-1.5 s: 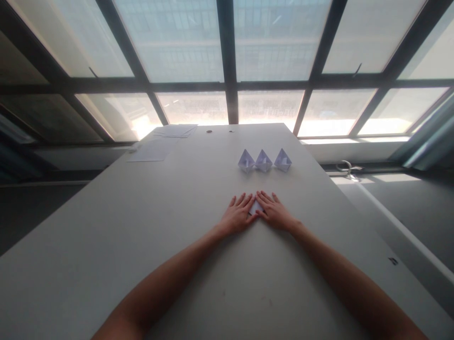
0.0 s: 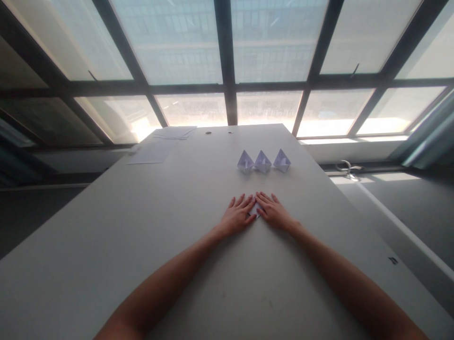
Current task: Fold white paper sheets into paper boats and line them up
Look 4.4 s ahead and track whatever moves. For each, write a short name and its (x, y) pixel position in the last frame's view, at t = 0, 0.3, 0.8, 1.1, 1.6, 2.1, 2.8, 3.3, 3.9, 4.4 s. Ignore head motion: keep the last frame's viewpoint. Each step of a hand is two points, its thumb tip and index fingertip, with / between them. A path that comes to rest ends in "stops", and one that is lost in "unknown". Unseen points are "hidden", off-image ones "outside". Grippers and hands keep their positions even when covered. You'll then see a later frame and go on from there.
white folded paper boat: (255, 207) (255, 207) (255, 207) (256, 206) (252, 214) (253, 217) (254, 212) (251, 200) (250, 195) (244, 195)
left hand: (256, 215)/(256, 198) (256, 215)/(255, 199) (256, 215)/(255, 198) (254, 211)/(253, 196) (251, 204)/(250, 208) (254, 206)/(248, 214) (251, 202)/(247, 211) (238, 192)/(236, 198) (238, 192)/(237, 188) (243, 197)/(244, 195)
right hand: (258, 209)/(254, 196) (258, 209)/(256, 195) (257, 211)/(256, 197) (256, 209)/(253, 195) (253, 209)/(256, 214) (253, 208)/(261, 215) (256, 204)/(260, 213) (265, 194)/(265, 201) (265, 193)/(265, 194) (253, 209)/(253, 206)

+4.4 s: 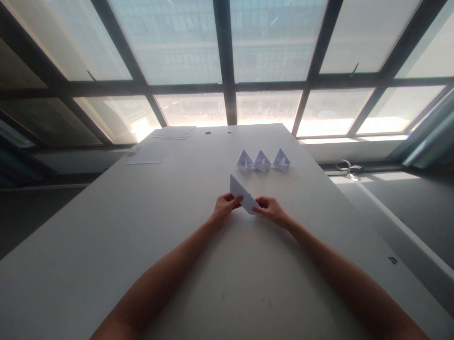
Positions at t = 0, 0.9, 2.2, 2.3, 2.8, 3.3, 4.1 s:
white folded paper boat: (243, 195) (253, 215) (255, 221) (255, 219) (256, 218) (255, 224) (256, 212)
left hand: (243, 197)/(244, 195) (251, 204)/(249, 212) (246, 198)/(245, 207) (248, 199)/(247, 206) (252, 207)/(250, 206) (246, 197)/(248, 202) (255, 209)/(253, 202)
right hand: (253, 209)/(252, 206) (252, 212)/(259, 219) (252, 214)/(262, 222) (252, 213)/(260, 221) (252, 211)/(258, 220) (253, 218)/(264, 221) (255, 207)/(258, 216)

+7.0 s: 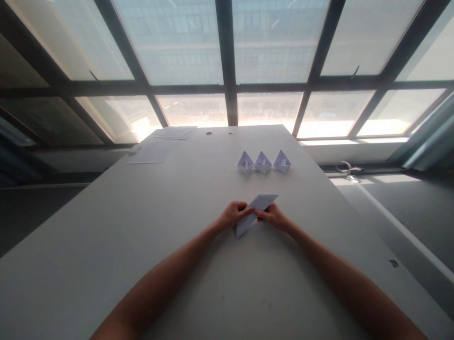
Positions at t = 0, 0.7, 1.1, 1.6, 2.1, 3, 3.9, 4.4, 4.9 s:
white folded paper boat: (255, 212) (254, 211) (254, 211) (255, 211) (255, 210) (258, 202) (258, 204) stops
left hand: (255, 209)/(248, 217) (255, 208)/(248, 217) (255, 209)/(249, 217) (255, 208)/(249, 217) (254, 208)/(253, 210) (251, 202)/(253, 197) (253, 207)/(256, 200) (254, 208)/(256, 204) (254, 208)/(256, 204)
right hand: (253, 211)/(257, 217) (254, 212)/(257, 216) (254, 211)/(256, 217) (254, 211)/(257, 217) (254, 210)/(257, 216) (259, 200)/(264, 209) stops

